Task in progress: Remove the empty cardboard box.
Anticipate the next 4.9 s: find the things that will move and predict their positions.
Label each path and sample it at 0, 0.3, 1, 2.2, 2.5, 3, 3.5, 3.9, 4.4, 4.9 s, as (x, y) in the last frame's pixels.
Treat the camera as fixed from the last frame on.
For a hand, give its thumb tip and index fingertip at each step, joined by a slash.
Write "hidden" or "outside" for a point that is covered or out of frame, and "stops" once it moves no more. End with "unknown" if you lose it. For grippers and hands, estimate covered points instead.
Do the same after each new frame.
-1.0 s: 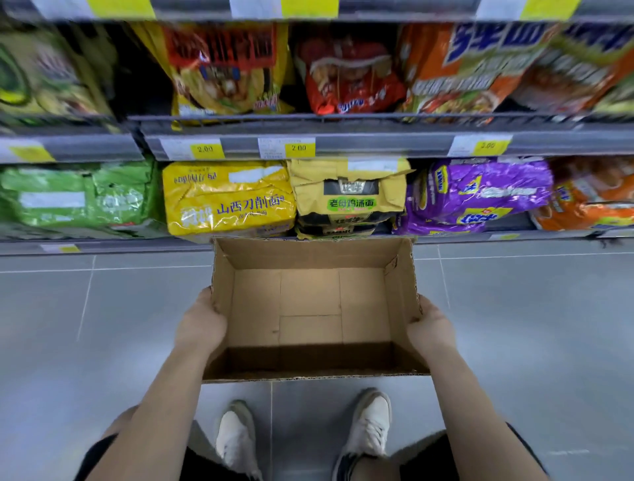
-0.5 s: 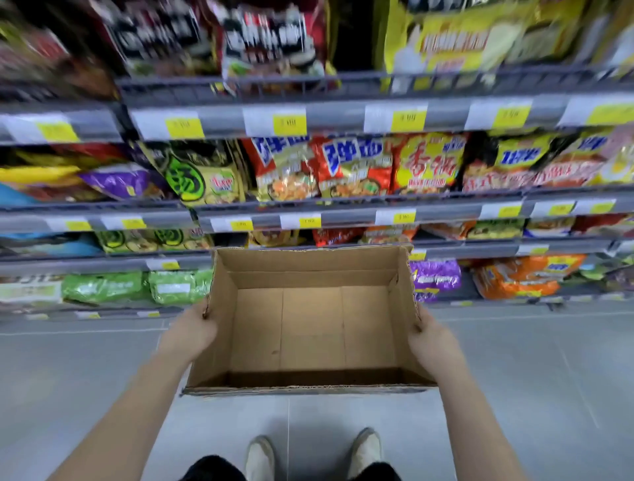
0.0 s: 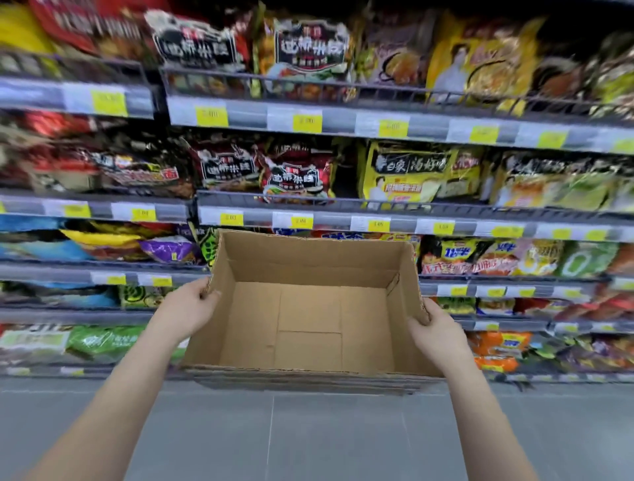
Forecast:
empty brown cardboard box: (314, 311) (329, 322) (442, 351) outside outside outside outside outside outside outside
left hand: (219, 289)/(214, 284) (236, 290)/(232, 286) (374, 294)/(361, 286) outside outside outside outside outside outside outside
right hand: (411, 318)/(405, 300) (423, 324)/(430, 306) (545, 367)/(547, 360) outside outside outside outside outside outside outside

